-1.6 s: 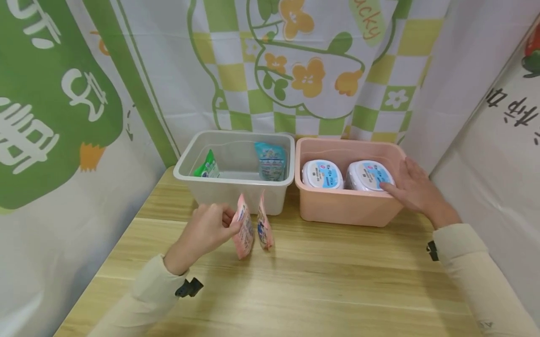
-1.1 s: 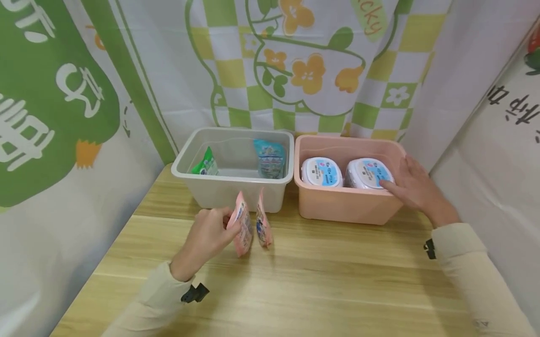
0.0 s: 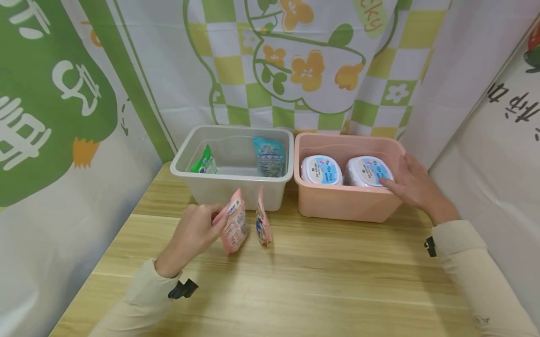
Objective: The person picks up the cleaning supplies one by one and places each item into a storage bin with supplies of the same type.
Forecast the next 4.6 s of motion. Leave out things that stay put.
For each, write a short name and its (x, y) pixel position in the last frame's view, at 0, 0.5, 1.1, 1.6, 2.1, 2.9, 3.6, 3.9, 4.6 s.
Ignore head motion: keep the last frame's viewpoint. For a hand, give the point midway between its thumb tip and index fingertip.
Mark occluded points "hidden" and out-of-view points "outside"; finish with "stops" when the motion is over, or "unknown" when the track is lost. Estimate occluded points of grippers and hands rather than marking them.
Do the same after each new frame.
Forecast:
pink refill pouch: (234, 224) (226, 218) (219, 210) (215, 198) (211, 184) (205, 163) (211, 148) (213, 142) (208, 134)
left hand: (219, 217) (213, 210) (205, 201) (197, 189) (192, 173) (187, 147) (197, 128) (197, 122) (193, 113)

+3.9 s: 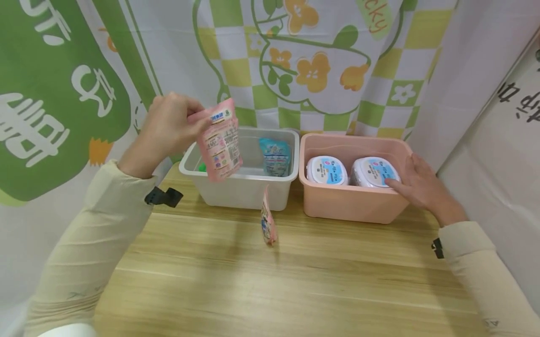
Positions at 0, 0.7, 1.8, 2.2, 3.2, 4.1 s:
pink refill pouch: (219, 141) (215, 133) (231, 137) (234, 139) (244, 146) (249, 152)
left hand: (205, 123) (201, 114) (218, 122) (222, 121) (234, 132) (235, 142)

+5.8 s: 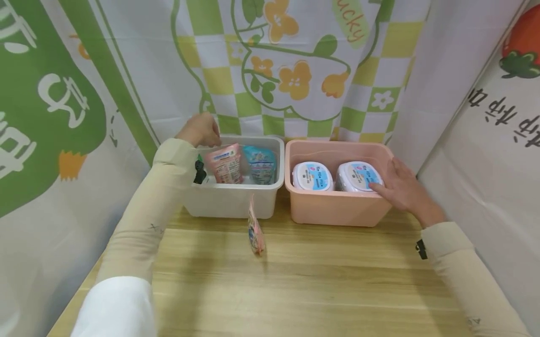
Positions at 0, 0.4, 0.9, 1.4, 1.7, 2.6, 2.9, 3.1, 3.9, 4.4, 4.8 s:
pink refill pouch: (256, 231) (256, 231) (256, 231) (256, 231) (256, 231) (255, 232) (256, 231) (255, 229) (251, 226) (248, 225) (245, 221)
left hand: (213, 143) (214, 150) (221, 166) (231, 184) (238, 196) (246, 219) (243, 220) (242, 221) (239, 218) (236, 215) (232, 210)

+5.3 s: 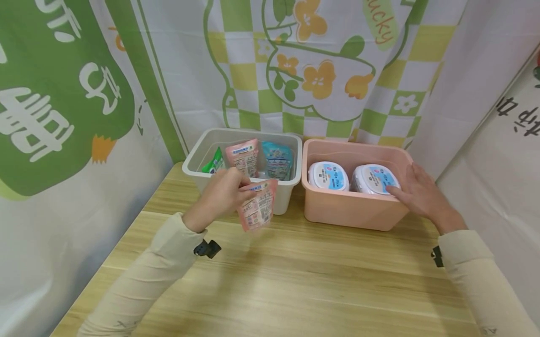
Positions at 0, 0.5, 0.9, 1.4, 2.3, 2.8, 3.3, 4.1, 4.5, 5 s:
pink refill pouch: (256, 205) (254, 195) (254, 185) (256, 169) (259, 144) (259, 145) (264, 149) (264, 162) (264, 166) (264, 169)
left hand: (247, 194) (244, 184) (244, 173) (247, 157) (250, 128) (250, 129) (256, 134) (256, 154) (255, 159) (255, 165)

